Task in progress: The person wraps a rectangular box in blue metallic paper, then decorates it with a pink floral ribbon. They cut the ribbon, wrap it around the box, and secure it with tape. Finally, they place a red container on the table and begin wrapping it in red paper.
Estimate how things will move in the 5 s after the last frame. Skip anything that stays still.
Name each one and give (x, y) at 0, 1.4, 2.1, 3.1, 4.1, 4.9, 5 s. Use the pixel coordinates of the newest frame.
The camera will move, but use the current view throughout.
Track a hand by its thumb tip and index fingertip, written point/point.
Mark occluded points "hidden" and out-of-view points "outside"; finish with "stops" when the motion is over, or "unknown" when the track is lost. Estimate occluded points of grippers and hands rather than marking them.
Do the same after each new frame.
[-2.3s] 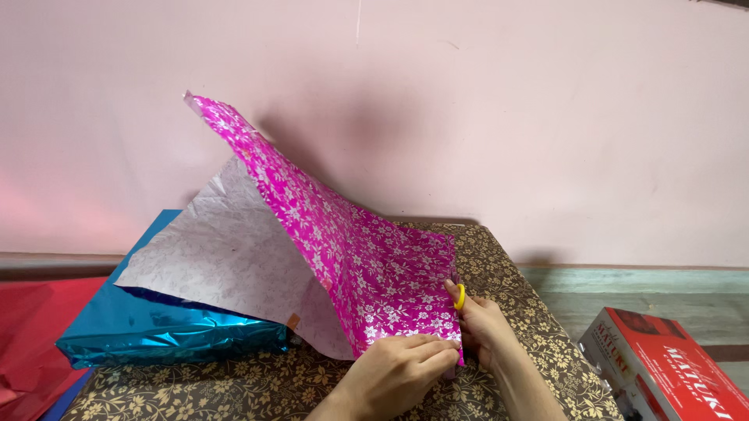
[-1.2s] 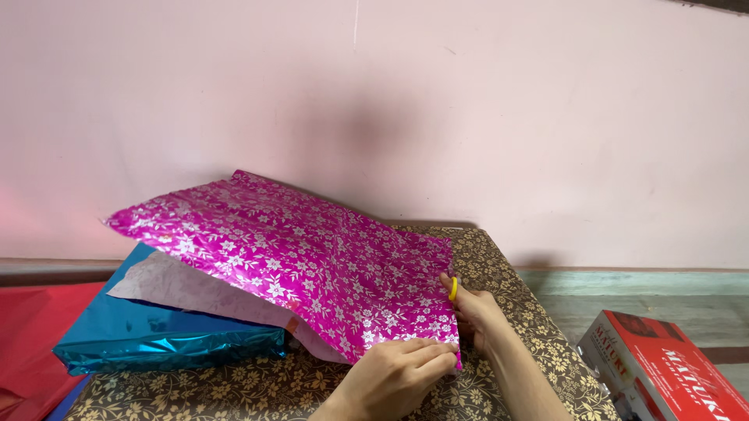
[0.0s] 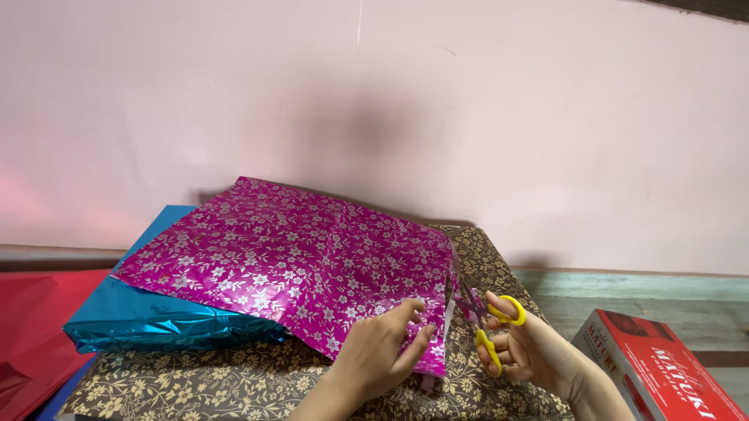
pink floral wrapping paper sheet: (304, 263) (293, 260) (294, 271) (281, 207) (291, 255) (283, 285) (287, 281)
yellow-handled scissors: (486, 318) (504, 332) stops
left hand: (426, 330)/(419, 325) (370, 369)/(373, 303) (337, 361)/(341, 356) (153, 245)/(176, 243) (178, 275)/(160, 263) (189, 273)/(185, 292) (250, 273)/(207, 257)
right hand: (493, 291)/(487, 332) (509, 342)/(512, 337) (501, 286)/(494, 280) (379, 251)/(387, 191) (384, 248)/(404, 244) (290, 316)/(293, 285) (292, 318)/(294, 287)

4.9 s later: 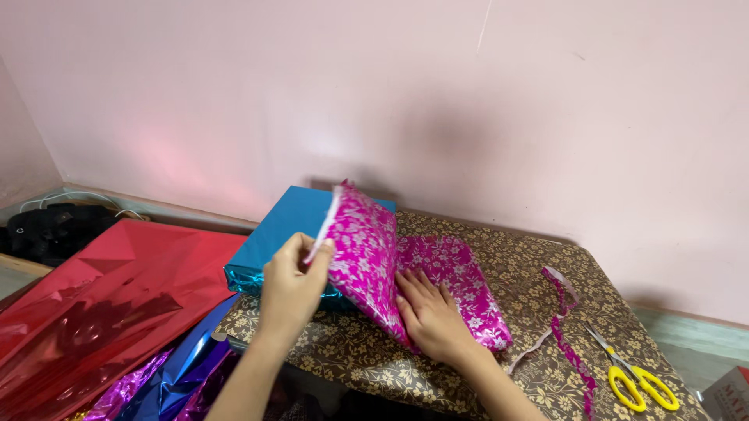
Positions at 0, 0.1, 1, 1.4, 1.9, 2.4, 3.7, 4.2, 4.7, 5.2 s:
pink floral wrapping paper sheet: (398, 269) (403, 266) (452, 282) (473, 279) (534, 276) (560, 295) (678, 362) stops
box wrapped in blue metallic paper: (295, 232) (295, 232) (295, 232) (295, 232) (295, 232) (295, 232) (295, 232) (295, 232) (295, 232) (355, 249)
left hand: (331, 243)/(323, 258) (382, 250)/(347, 231) (445, 312)/(444, 317) (432, 274)/(396, 261) (430, 246)/(450, 227) (476, 255)/(476, 248) (639, 367)/(631, 350) (598, 344)/(597, 318) (312, 214)/(298, 194) (289, 252)/(282, 236)
right hand: (398, 299)/(401, 272) (399, 302)/(401, 274) (482, 285)/(505, 277) (490, 266)/(488, 267) (546, 264)/(544, 256) (607, 252)/(571, 238) (664, 389)/(669, 390) (691, 342)/(687, 346) (491, 279)/(488, 273) (431, 283)/(431, 274)

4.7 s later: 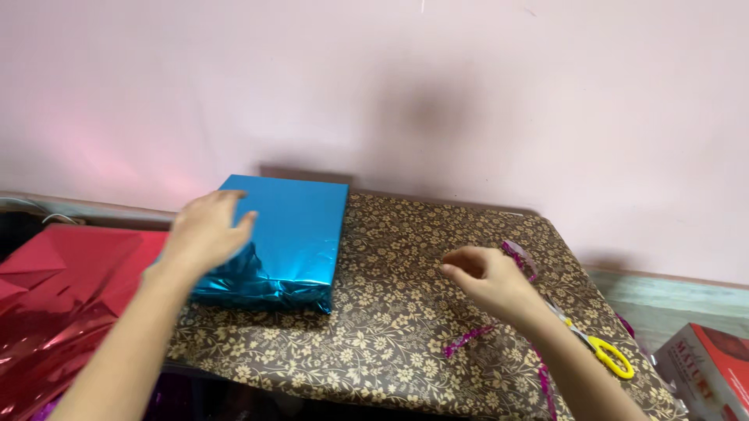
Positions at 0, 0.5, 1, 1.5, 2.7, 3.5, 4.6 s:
box wrapped in blue metallic paper: (267, 240) (309, 247) (408, 265) (418, 275) stops
pink floral ribbon strip: (532, 345) (532, 345) (522, 356) (601, 304) (549, 182) (454, 162) (373, 227)
left hand: (252, 214)/(238, 194) (231, 257)/(226, 240) (330, 275)/(327, 250) (504, 267)/(502, 220) (509, 191)/(503, 165) (342, 196)/(343, 215) (372, 210)/(376, 208)
right hand: (447, 269)/(445, 262) (385, 278)/(388, 268) (514, 310)/(508, 297) (566, 262)/(557, 255) (512, 139)/(502, 160) (619, 211)/(619, 229) (409, 276)/(411, 270)

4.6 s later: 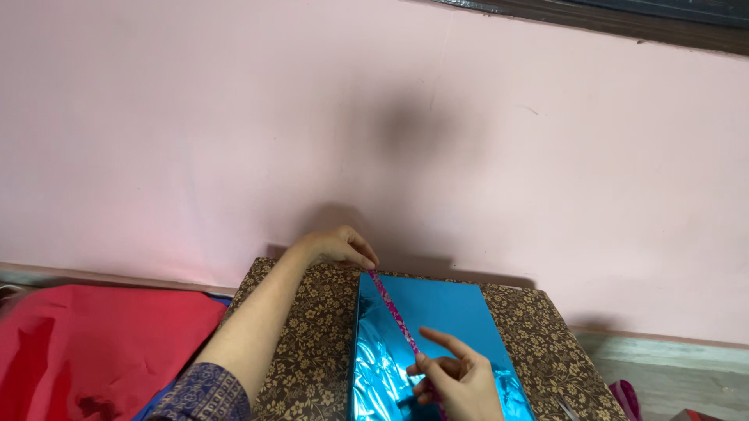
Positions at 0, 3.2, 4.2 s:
pink floral ribbon strip: (404, 330) (384, 372) (396, 420)
left hand: (371, 268)/(373, 264) (380, 264)/(364, 258) outside
right hand: (419, 352)/(418, 342) outside outside

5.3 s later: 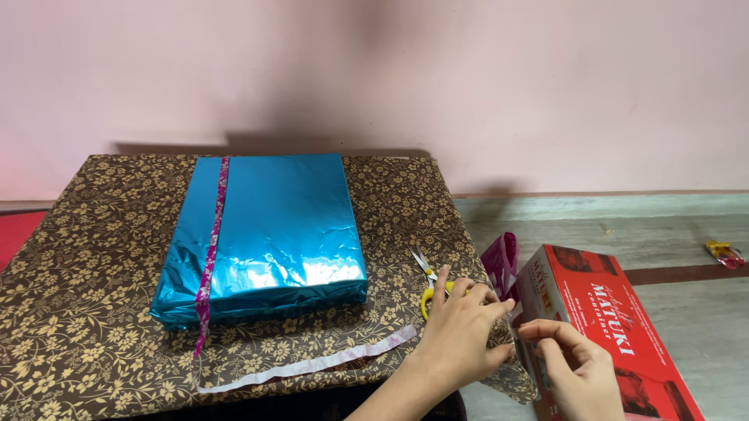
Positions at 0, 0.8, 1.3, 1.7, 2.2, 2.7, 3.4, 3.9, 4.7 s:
yellow-handled scissors: (435, 285) (435, 285) (435, 285) (435, 285) (435, 285) (444, 286) (410, 320) (403, 324) (454, 283)
small piece of clear tape: (515, 332) (391, 278) (352, 271) (344, 270) (357, 291) (347, 287) (333, 301) (331, 303) (324, 272)
left hand: (513, 355)/(507, 310) (382, 292)/(384, 282) (347, 274)/(326, 235) (341, 279)/(345, 275) (350, 301)/(357, 287) (344, 300)/(349, 282) (329, 315)/(337, 295) (324, 321)/(337, 296) (319, 333)/(324, 275)
right hand: (542, 340)/(525, 331) (397, 273)/(402, 270) (355, 270)/(363, 258) (344, 272)/(348, 258) (430, 255)/(434, 239) (449, 300)/(462, 273) (421, 331)/(407, 307) (413, 332)/(399, 311) (453, 293)/(455, 281)

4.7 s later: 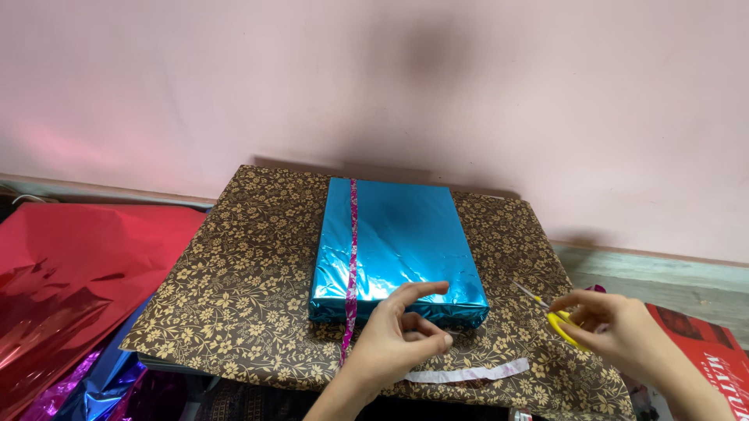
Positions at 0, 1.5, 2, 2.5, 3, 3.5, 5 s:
yellow-handled scissors: (557, 317) (540, 312) (438, 367) (404, 353) (398, 354) (398, 353) (525, 316)
pink floral ribbon strip: (351, 302) (352, 301) (360, 299) (361, 299) (362, 298) (361, 298) (352, 266)
left hand: (446, 340)/(444, 290) (342, 329)/(354, 297) (363, 348)/(367, 294) (367, 354)/(370, 297) (366, 358)/(370, 298) (367, 359)/(369, 298) (337, 289)/(329, 239)
right hand: (552, 328)/(553, 316) (556, 342)/(552, 307) (453, 376)/(444, 352) (425, 360)/(414, 339) (420, 361)/(408, 341) (418, 361)/(408, 341) (529, 305)/(530, 289)

